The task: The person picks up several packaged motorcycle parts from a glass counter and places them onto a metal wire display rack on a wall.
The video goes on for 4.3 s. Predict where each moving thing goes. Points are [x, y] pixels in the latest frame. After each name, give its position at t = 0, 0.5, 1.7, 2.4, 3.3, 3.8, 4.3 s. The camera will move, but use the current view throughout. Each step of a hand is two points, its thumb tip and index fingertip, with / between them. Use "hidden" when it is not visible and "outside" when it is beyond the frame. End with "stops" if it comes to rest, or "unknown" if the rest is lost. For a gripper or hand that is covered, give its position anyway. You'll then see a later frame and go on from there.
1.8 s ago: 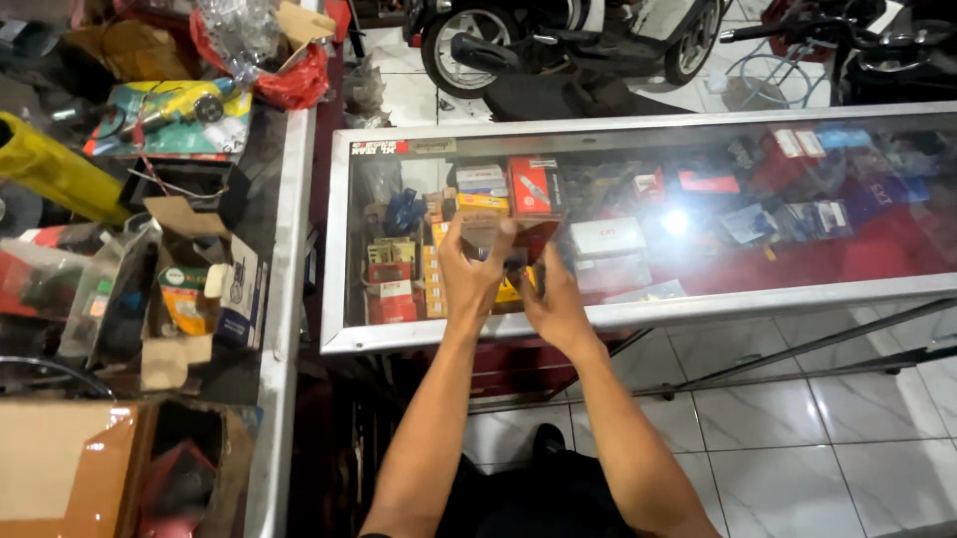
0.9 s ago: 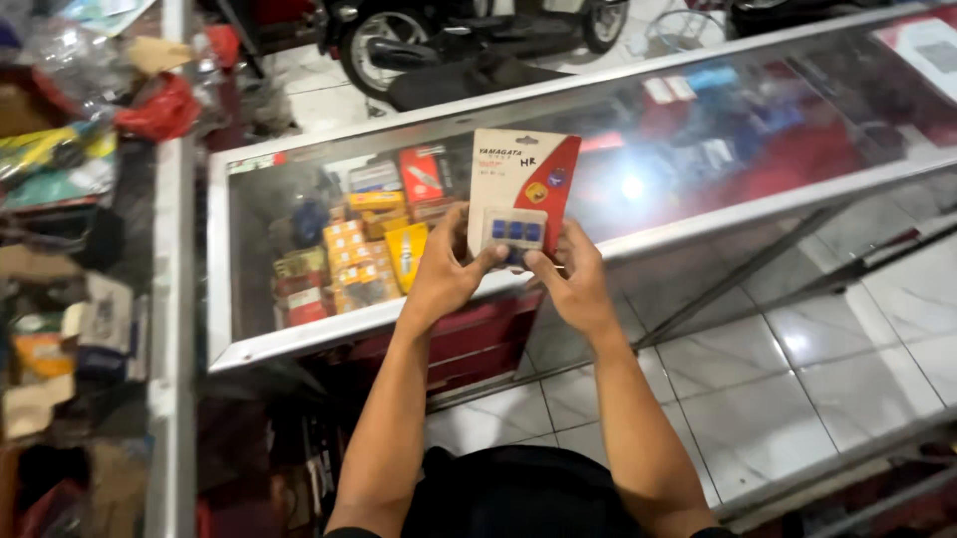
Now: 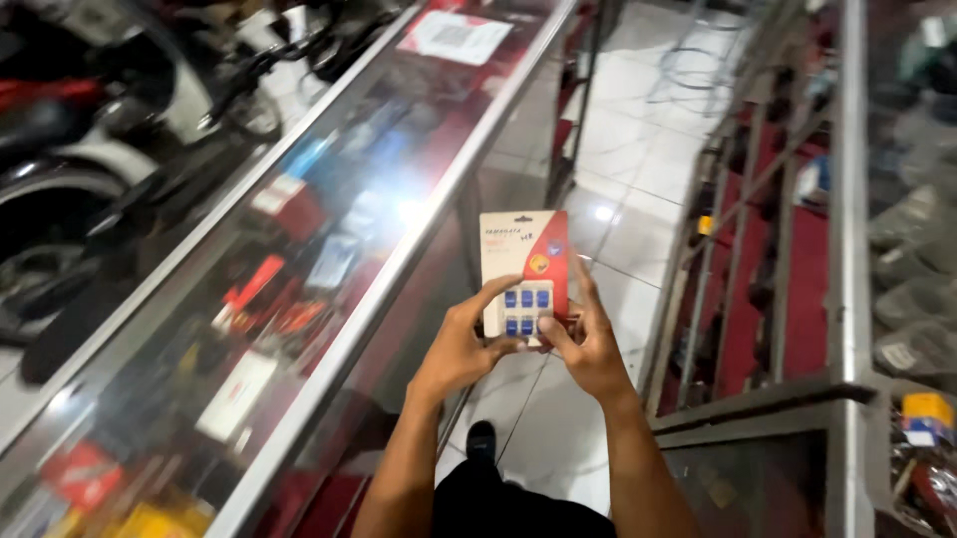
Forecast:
Yamagata blister pack of blue rollers: [525, 278] [595, 191] [761, 48] outside outside outside outside
left hand: [521, 349]/[521, 278] [576, 244]/[587, 192] [735, 87]/[754, 46] [770, 21]/outside outside outside outside
right hand: [543, 319]/[567, 257] [583, 245]/[604, 196] [740, 94]/[766, 65] [781, 21]/outside outside outside outside

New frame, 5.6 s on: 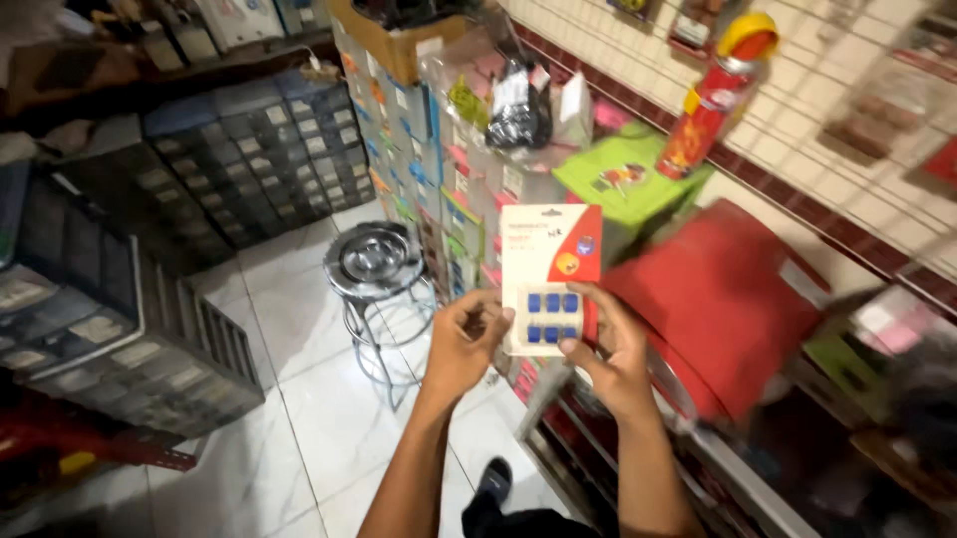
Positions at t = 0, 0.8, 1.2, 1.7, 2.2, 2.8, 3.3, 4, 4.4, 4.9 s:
Yamagata blister pack of blue rollers: [550, 279] [631, 172] [698, 125] outside outside outside outside outside outside outside
left hand: [511, 314]/[512, 310] [595, 164]/[573, 187] [657, 112]/[653, 128] outside outside outside outside outside outside outside
right hand: [562, 347]/[573, 290] [618, 239]/[647, 190] [660, 192]/[709, 143] [732, 11]/outside outside outside outside outside outside outside

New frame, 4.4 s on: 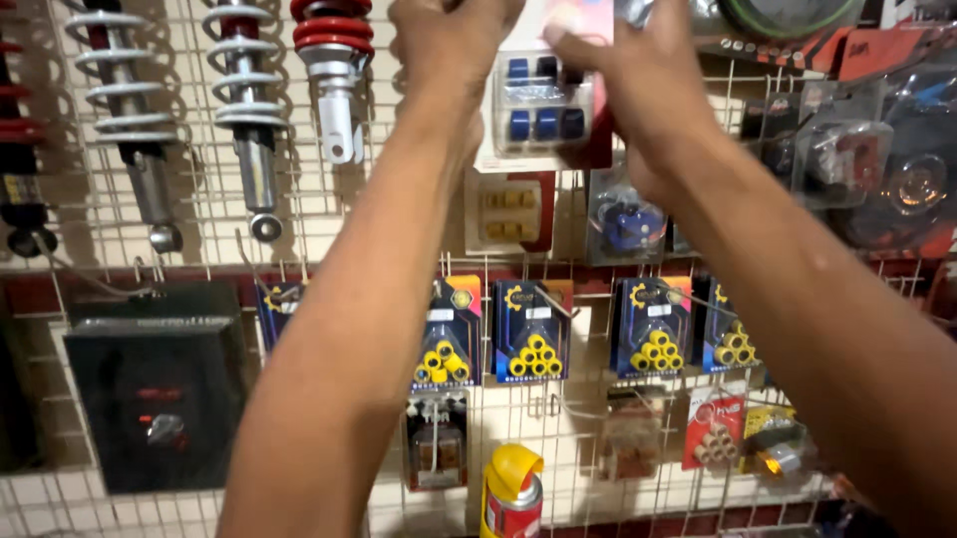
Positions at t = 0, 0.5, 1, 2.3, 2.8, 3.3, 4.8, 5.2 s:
Yamagata blister pack of blue rollers: [547, 72] [618, 37] [541, 70] hidden [564, 76] [524, 167] [518, 206] [525, 240]
left hand: outside/[506, 1] [480, 10]/outside [485, 59]/outside [466, 28]/[477, 28] [455, 5]/[479, 24] unknown
right hand: [557, 54]/outside [627, 45]/outside [548, 95]/[595, 7] unknown

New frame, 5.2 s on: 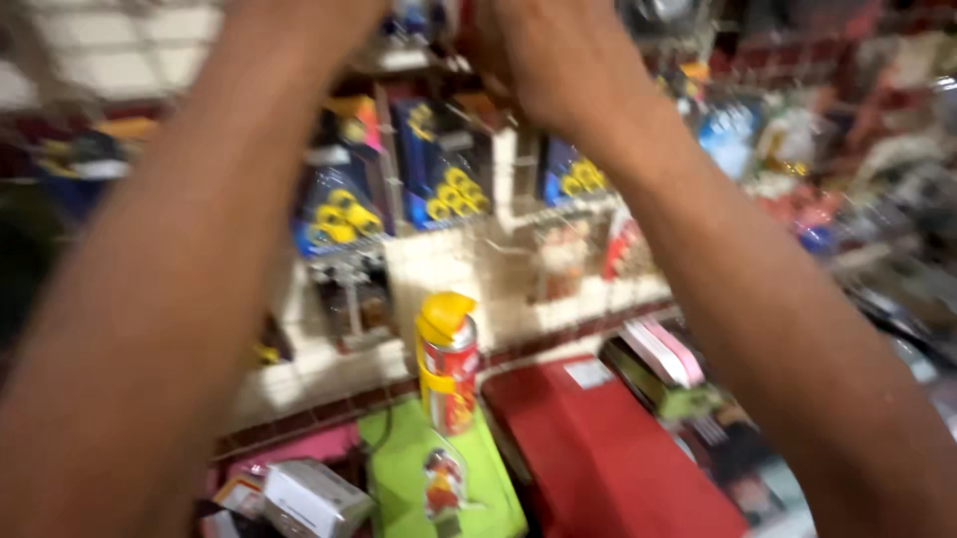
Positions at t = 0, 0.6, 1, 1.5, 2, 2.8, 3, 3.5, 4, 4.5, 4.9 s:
right hand: [472, 50]/outside outside outside outside outside outside outside outside outside outside outside

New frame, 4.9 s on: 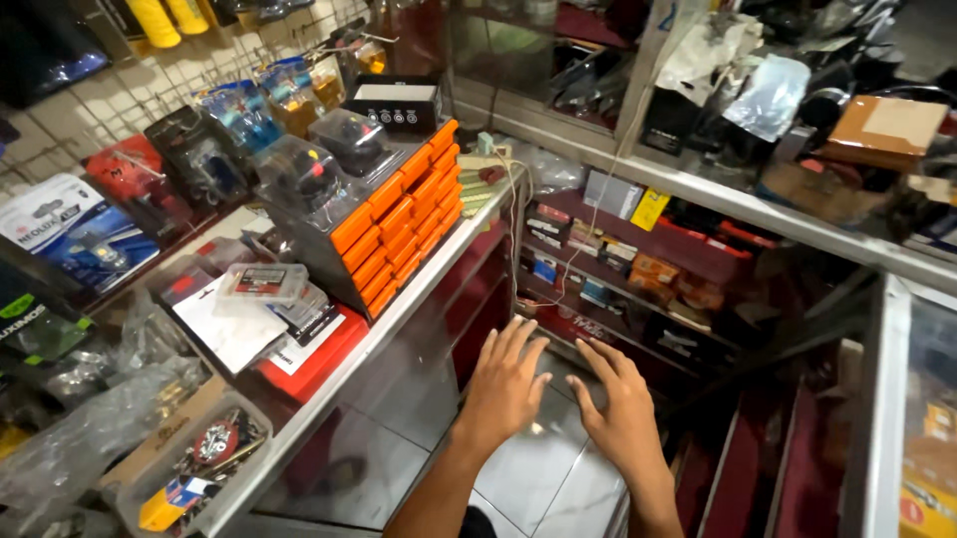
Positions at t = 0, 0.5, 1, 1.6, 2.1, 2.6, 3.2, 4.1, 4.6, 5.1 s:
clear blister pack with gold part: [366, 57] [366, 57] [366, 57] [366, 57] [361, 40] [379, 37] [422, 43] [462, 57] [483, 78] [509, 191]
open black box with white interior: [395, 102] [395, 102] [395, 102] [395, 102] [395, 102] [395, 102] [395, 102] [402, 72] [416, 77] [416, 77]
left hand: [547, 375]/[543, 336] [536, 249]/[529, 220] [504, 175]/[492, 147] [476, 29]/[461, 2] [414, 14]/[413, 21] [420, 32]/[412, 34] [451, 24]/outside [473, 50]/[435, 34] [520, 77]/[475, 63] [557, 177]/[511, 184]
right hand: [570, 378]/[581, 339] [551, 249]/[553, 219] [511, 146]/[506, 122] [423, 72]/[418, 53] [386, 92]/[377, 81] [401, 58]/[395, 50] [439, 60]/[431, 37] [484, 61]/[471, 45] [507, 88]/[489, 70] [549, 176]/[489, 143]

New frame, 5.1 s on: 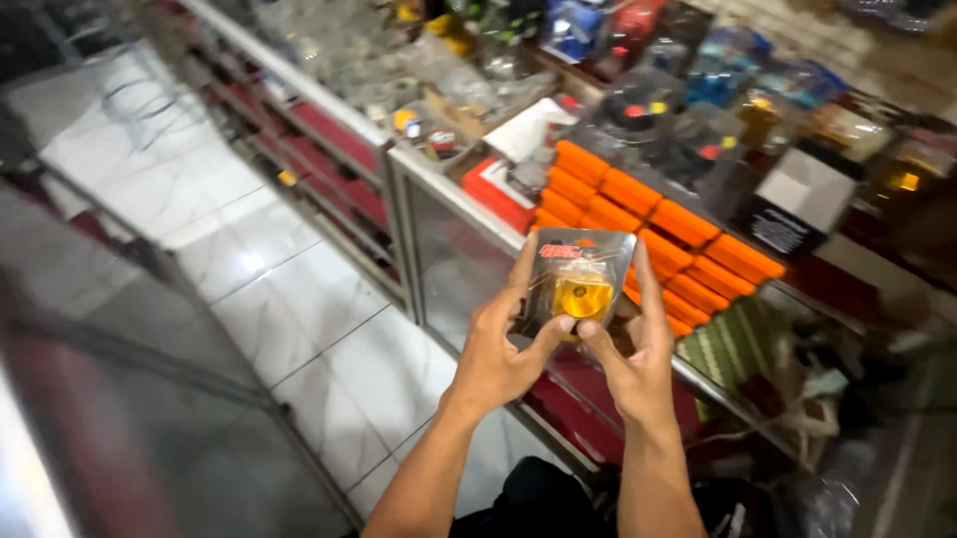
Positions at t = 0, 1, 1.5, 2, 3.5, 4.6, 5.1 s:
clear blister pack with gold part: [579, 285] [297, 321] outside outside outside outside outside
left hand: [570, 322]/[531, 235] [312, 342]/[260, 319] outside outside outside outside outside
right hand: [583, 321]/[638, 247] [338, 360]/[289, 288] outside/[158, 528] outside outside outside outside

